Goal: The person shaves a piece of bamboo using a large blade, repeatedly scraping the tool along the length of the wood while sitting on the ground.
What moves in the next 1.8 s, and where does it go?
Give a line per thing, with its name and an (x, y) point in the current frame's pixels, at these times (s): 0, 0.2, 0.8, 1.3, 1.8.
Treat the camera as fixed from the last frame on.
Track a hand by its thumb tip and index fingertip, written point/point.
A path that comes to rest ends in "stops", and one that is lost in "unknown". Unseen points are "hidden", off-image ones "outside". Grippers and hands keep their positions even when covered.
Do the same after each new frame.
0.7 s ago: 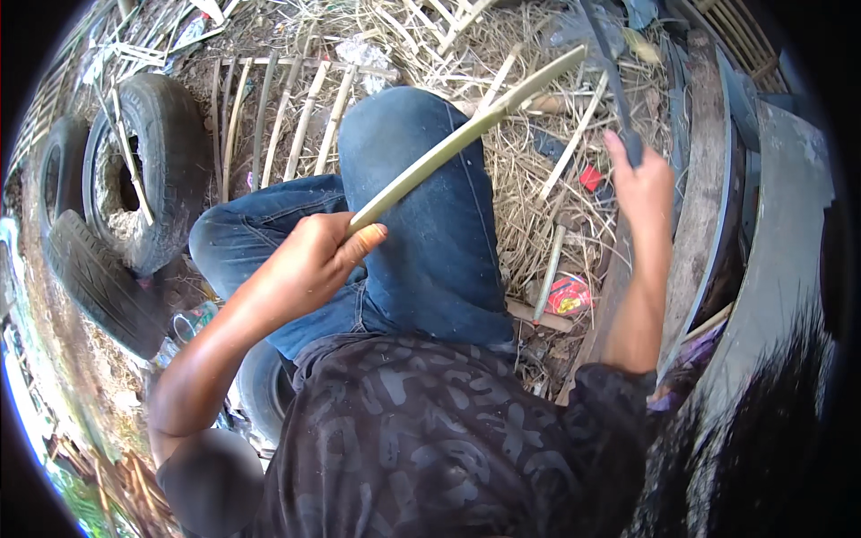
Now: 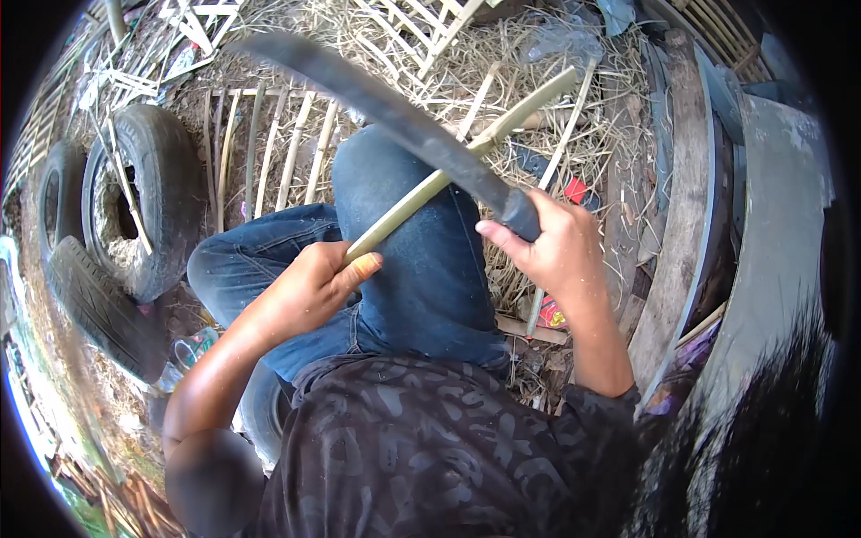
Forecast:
long green bamboo strip: (445, 175) (438, 173) (322, 138) (185, 123) (68, 160)
large dark-handled machete: (401, 120) (568, 90) (600, 208) hidden hidden
left hand: (379, 264)/(351, 285) (376, 263)/(347, 285) (286, 239)/(287, 273) (200, 211)/(200, 245) (87, 219)/(103, 235)
right hand: (484, 220)/(528, 210) (566, 165)/(583, 180) (588, 208)/(580, 233) (520, 247)/(524, 251) (554, 221)/(549, 220)

